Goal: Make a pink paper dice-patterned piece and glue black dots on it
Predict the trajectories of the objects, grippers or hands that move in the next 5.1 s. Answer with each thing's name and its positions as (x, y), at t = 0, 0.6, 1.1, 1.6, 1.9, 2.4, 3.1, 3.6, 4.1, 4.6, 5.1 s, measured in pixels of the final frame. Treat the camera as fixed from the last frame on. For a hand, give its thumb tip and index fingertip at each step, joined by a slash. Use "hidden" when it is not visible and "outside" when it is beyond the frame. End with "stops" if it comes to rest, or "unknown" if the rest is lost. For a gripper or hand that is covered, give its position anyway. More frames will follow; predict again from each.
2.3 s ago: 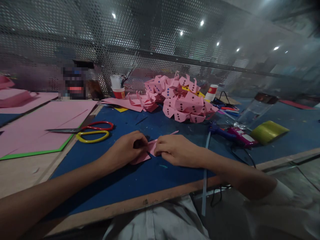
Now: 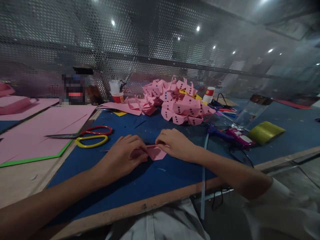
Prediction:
left hand: (146, 155)/(147, 154) (145, 156)/(146, 158) (141, 156)/(143, 158) (142, 155)/(146, 157) (142, 155)/(145, 156) (140, 155)/(143, 156) (141, 155)/(143, 156) (142, 154)/(142, 157) stops
right hand: (159, 145)/(158, 145) (158, 146)/(155, 144) (157, 147)/(153, 144) (156, 150)/(152, 150) (155, 149)/(151, 150) (152, 150)/(149, 152) stops

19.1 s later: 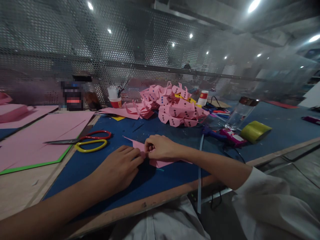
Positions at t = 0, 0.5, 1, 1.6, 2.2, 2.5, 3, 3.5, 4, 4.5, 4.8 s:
right hand: (148, 155)/(148, 153) (150, 153)/(148, 153) (151, 150)/(147, 151) (154, 150)/(154, 148) stops

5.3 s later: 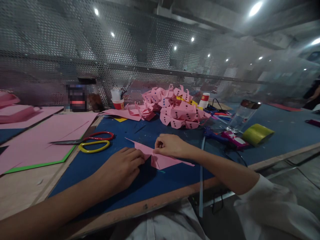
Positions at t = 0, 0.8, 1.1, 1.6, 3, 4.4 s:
folded pink paper piece: (151, 155) (152, 155) (152, 154) (151, 155) (148, 147) (144, 153)
left hand: (137, 165)/(145, 166) (137, 164)/(144, 165) (136, 155)/(144, 153) (137, 155)/(145, 147) (133, 145)/(136, 147) (141, 154)/(139, 158)
right hand: (155, 151)/(157, 150) (157, 149)/(158, 149) (157, 151)/(159, 149) (156, 152)/(157, 150) (157, 142)/(160, 143) (155, 144)/(156, 145)

